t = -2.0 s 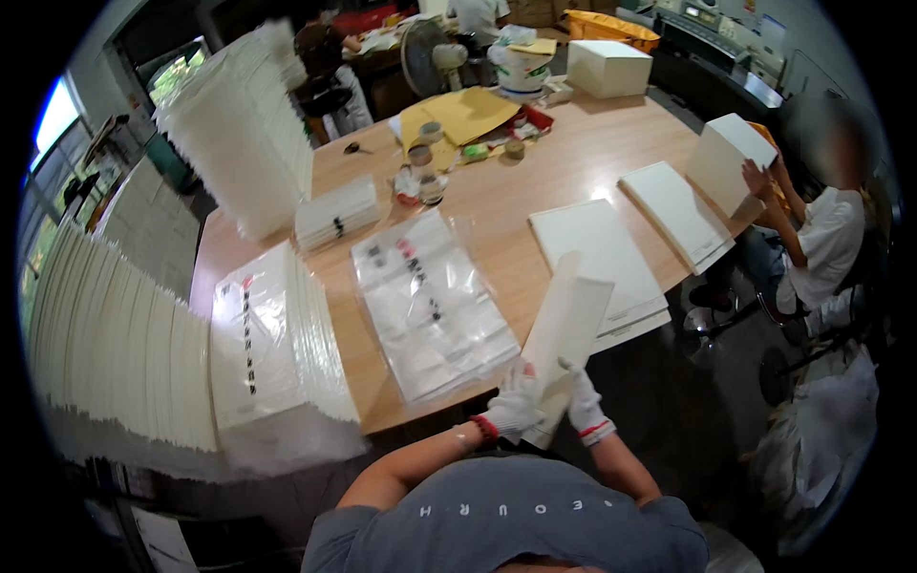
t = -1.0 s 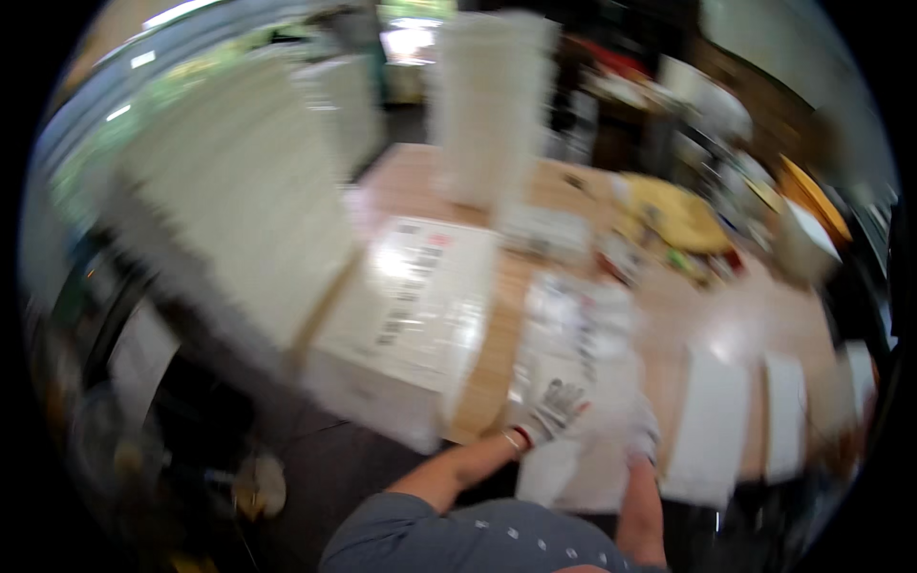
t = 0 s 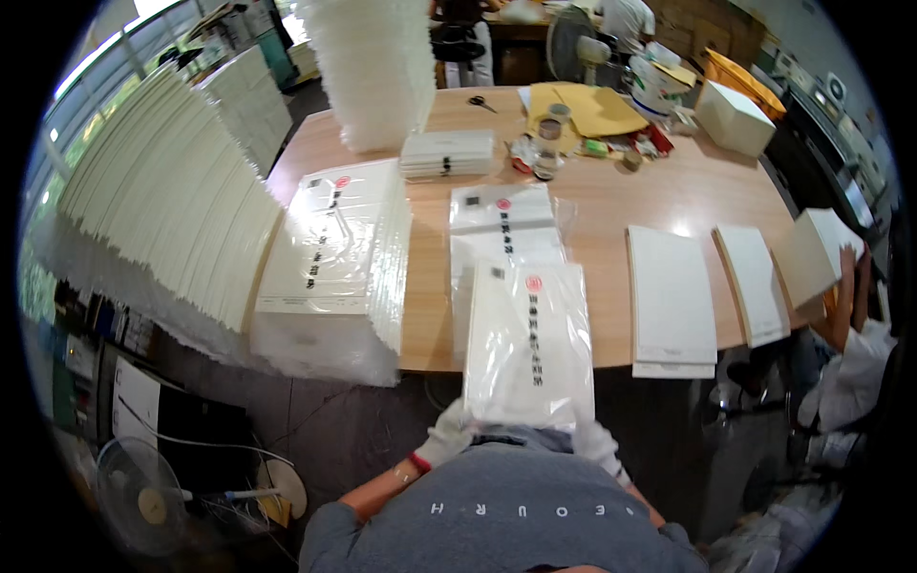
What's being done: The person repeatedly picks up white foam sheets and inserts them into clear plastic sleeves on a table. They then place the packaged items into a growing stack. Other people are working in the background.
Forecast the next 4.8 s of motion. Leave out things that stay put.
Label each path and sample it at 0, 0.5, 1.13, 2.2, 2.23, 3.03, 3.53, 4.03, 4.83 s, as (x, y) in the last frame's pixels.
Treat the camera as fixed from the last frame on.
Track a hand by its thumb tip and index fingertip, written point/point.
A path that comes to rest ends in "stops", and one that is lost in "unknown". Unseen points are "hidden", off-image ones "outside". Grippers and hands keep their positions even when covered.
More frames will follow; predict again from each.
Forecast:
white foam sheet: (527, 348) (504, 302) (333, 235) stops
clear printed plastic sleeve: (527, 348) (504, 302) (332, 238) stops
white foam sheet: (672, 294) (672, 294) (672, 294) (672, 294) (672, 294) (669, 292) (672, 295) (671, 293) (612, 352)
clear printed plastic sleeve: (504, 236) (504, 236) (504, 236) (512, 243) (513, 240) (508, 269) stops
left hand: (472, 415)/(471, 414) (447, 390)/(446, 397) (353, 381)/(354, 378) (490, 275)/(490, 280) (486, 264)/(486, 269) (515, 286)/(514, 258) (582, 409)/(591, 400) (576, 402)/(580, 396) (564, 367)/(571, 327)
right hand: (574, 424)/(582, 403) (544, 371)/(535, 358) (444, 369)/(439, 370) (538, 313)/(543, 305) (543, 311)/(550, 301) (636, 360)/(653, 336) (636, 352)/(646, 338) (655, 335)/(657, 333) (604, 379)/(609, 371)

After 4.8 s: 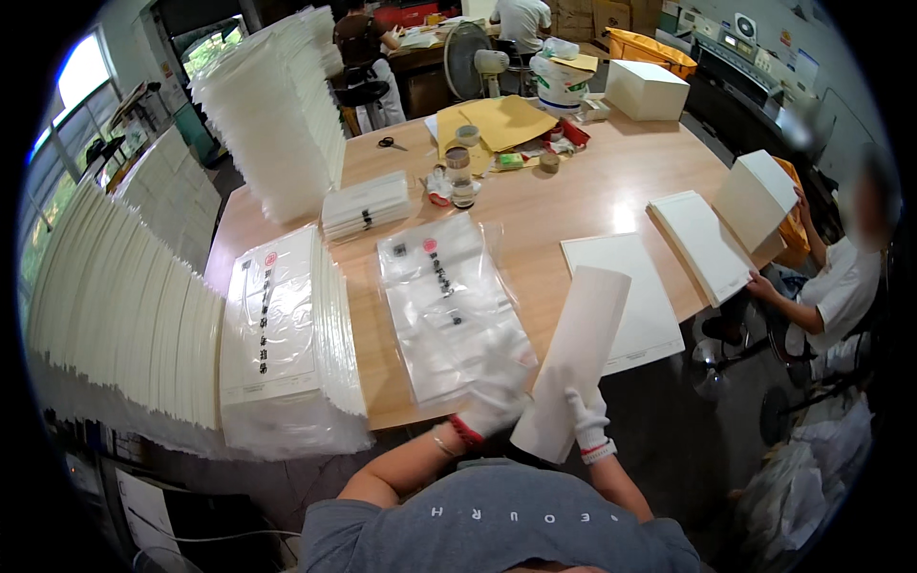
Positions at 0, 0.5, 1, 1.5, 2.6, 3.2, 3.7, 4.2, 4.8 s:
white foam sheet: (573, 361) (493, 336) (477, 356) (485, 377) (273, 311) stops
clear printed plastic sleeve: (450, 305) (463, 293) (470, 305) (488, 377) (275, 315) (269, 320) stops
clear printed plastic sleeve: hidden hidden hidden (396, 298) (396, 298) (428, 305) (441, 297) (434, 287) (452, 303)
left hand: (527, 392)/(523, 352) (524, 363)/(532, 344) (431, 360)/(425, 350) (453, 466)/(457, 448) (240, 433)/(241, 425) (477, 374)/(480, 365) (466, 361)/(464, 361) (449, 282)/(447, 279) (526, 391)/(532, 383)
right hand: (571, 390)/(575, 380) (515, 372)/(524, 353) (525, 345)/(528, 314) (553, 451)/(553, 424) (333, 418)/(333, 420) (551, 408)/(546, 404) (476, 356)/(472, 357) (450, 326)/(449, 311) (606, 367)/(611, 359)

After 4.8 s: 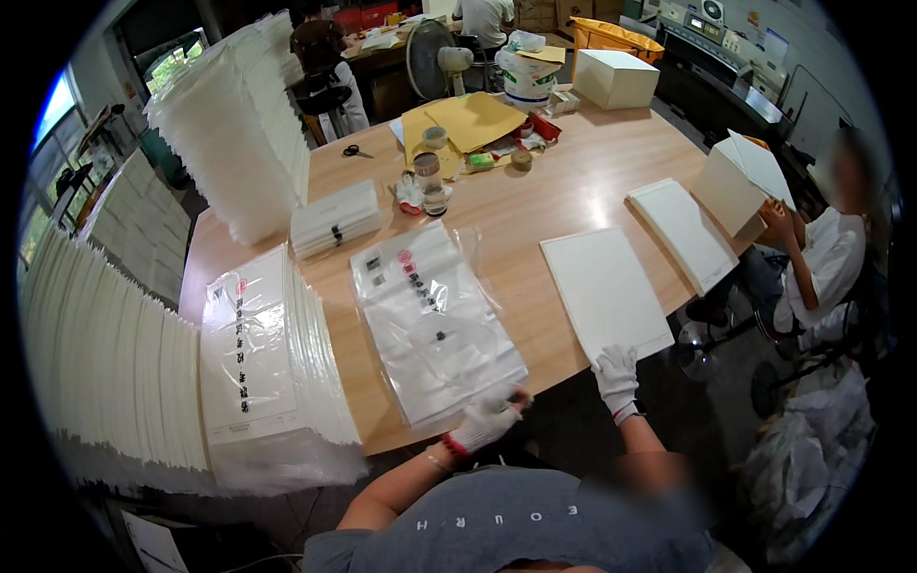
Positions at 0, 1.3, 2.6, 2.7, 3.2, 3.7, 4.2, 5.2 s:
white foam sheet: (605, 294) (486, 343) (456, 382) (453, 382) (239, 355) (246, 348) stops
clear printed plastic sleeve: (434, 322) (447, 303) (457, 386) (454, 387) (241, 359) (246, 352) stops
stack of white foam sheets: (682, 232) (682, 232) (682, 232) (682, 232) (682, 232) (682, 232) (677, 228) (607, 279)
left hand: (520, 405)/(525, 396) (516, 374)/(520, 355) (435, 478)/(435, 476) (440, 471)/(439, 468) (214, 450)/(212, 441) (395, 448)/(396, 445) (472, 377)/(466, 377) (459, 433)/(454, 429)
right hand: (596, 368)/(601, 360) (510, 383)/(518, 362) (556, 446)/(552, 432) (545, 421)/(538, 421) (310, 452)/(310, 456) (546, 355)/(537, 355) (705, 226)/(714, 222) (644, 253)/(649, 264)

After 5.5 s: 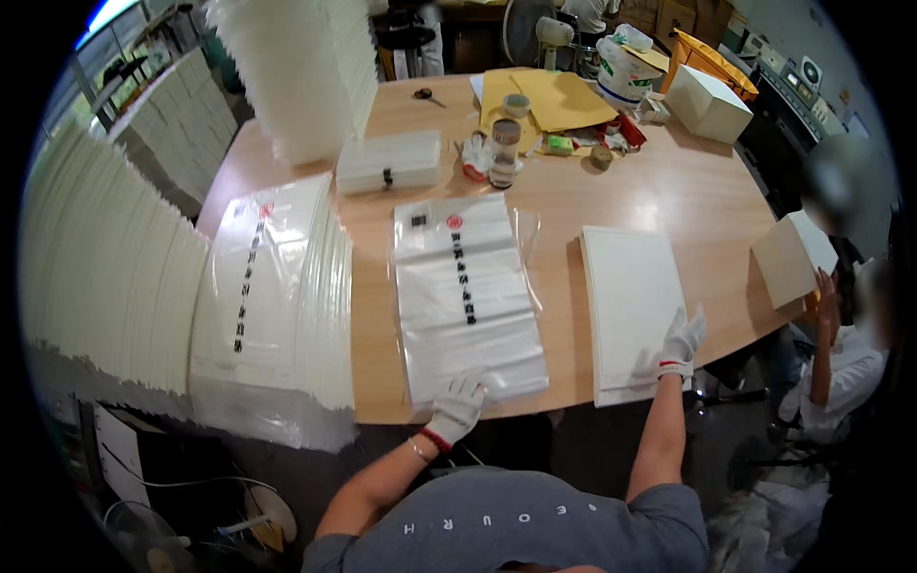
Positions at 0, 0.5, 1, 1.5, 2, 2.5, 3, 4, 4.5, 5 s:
white foam sheet: hidden (635, 311) (635, 311) (635, 311) (644, 311) (592, 395) (578, 383) (483, 363) (488, 393) (470, 380)
clear printed plastic sleeve: (467, 301) (464, 298) (459, 301) (460, 297) (475, 313) (475, 313) (458, 311) (474, 295) (488, 389) (470, 381)
left hand: (478, 405)/(478, 392) (485, 376)/(488, 370) (470, 350)/(468, 352) (493, 310)/(486, 295) (522, 414)/(526, 401) (535, 422)/(543, 406) (483, 372)/(473, 331) (427, 341)/(421, 322) (432, 466)/(427, 463) (426, 465)/(430, 464)
right hand: (682, 311)/(698, 308) (553, 422)/(555, 410) (485, 357)/(488, 354) (472, 356)/(477, 344) (607, 372)/(623, 356) (619, 426)/(619, 408) (560, 440)/(560, 430) (536, 342)/(542, 317) (533, 480)/(536, 461) (525, 444)/(518, 436)

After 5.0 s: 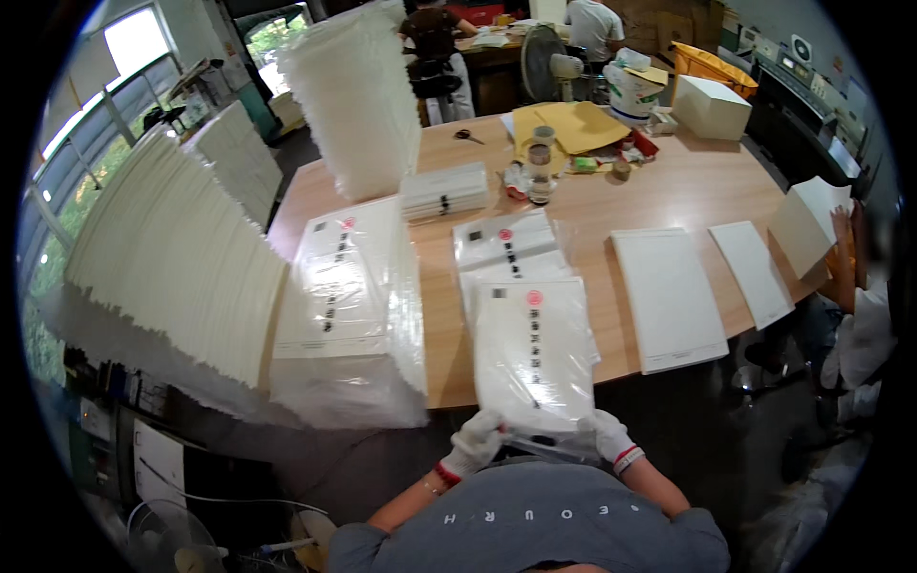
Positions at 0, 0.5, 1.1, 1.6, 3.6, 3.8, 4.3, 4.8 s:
white foam sheet: (533, 355) (342, 278) stops
clear printed plastic sleeve: (533, 360) (342, 283) stops
white foam sheet: (669, 294) (669, 294) (669, 294) (669, 294) (631, 376) (630, 375) (570, 363) (552, 355)
clear printed plastic sleeve: (510, 258) (510, 258) (523, 293) (527, 287) (530, 295) (530, 295) (519, 283) (533, 292)
left hand: (498, 432)/(502, 430) (274, 358)/(278, 355) (539, 377)/(542, 364) (530, 350)/(528, 352) (594, 399)/(596, 388) (600, 419)/(599, 381) (543, 319)/(538, 296) (537, 351)/(542, 334)
right hand: (585, 418)/(578, 414) (381, 378)/(379, 385) (580, 412)/(576, 410) (548, 352)/(544, 355) (665, 391)/(652, 393) (652, 387)/(643, 380) (601, 402)/(601, 386) (590, 322)/(600, 307)

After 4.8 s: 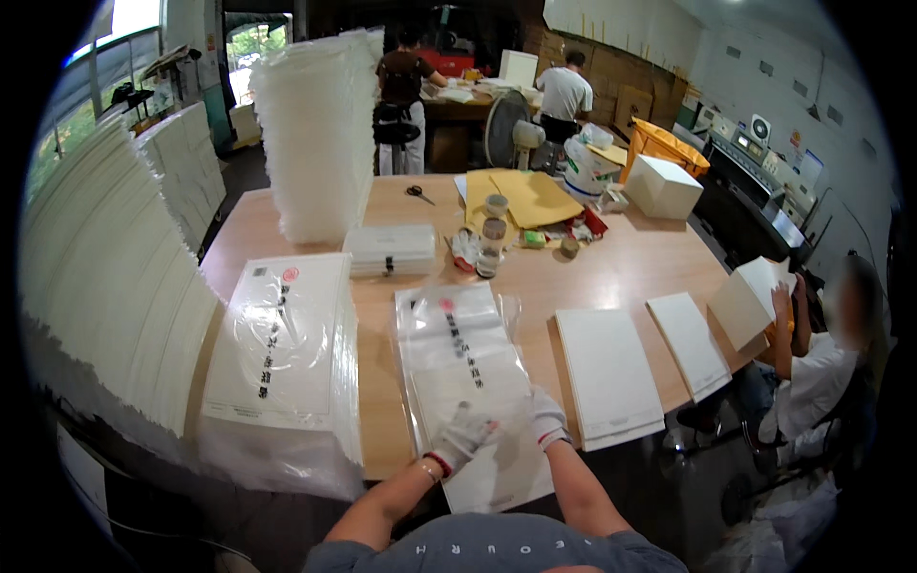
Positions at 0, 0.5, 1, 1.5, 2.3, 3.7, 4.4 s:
white foam sheet: (487, 427) (477, 440) (487, 427) (337, 346) (276, 341) stops
clear printed plastic sleeve: (470, 365) (476, 413) (486, 431) (337, 354) (275, 346) stops
white foam sheet: (609, 370) (609, 370) (609, 370) (609, 370) (609, 370) (609, 370) (571, 425)
clear printed plastic sleeve: hidden (448, 319) (448, 319) (448, 319) (463, 373) (459, 365) (461, 374)
left hand: (475, 426)/(481, 410) (424, 473)/(420, 470) (426, 515)/(428, 514) (276, 466)/(262, 456) (472, 461)/(471, 454) (475, 383)/(476, 357) (540, 454)/(544, 449)
right hand: (527, 398)/(538, 383) (531, 482)/(540, 450) (549, 518)/(549, 503) (419, 456)/(402, 448) (515, 491)/(510, 493) (508, 435)/(504, 426) (562, 477)/(560, 474)

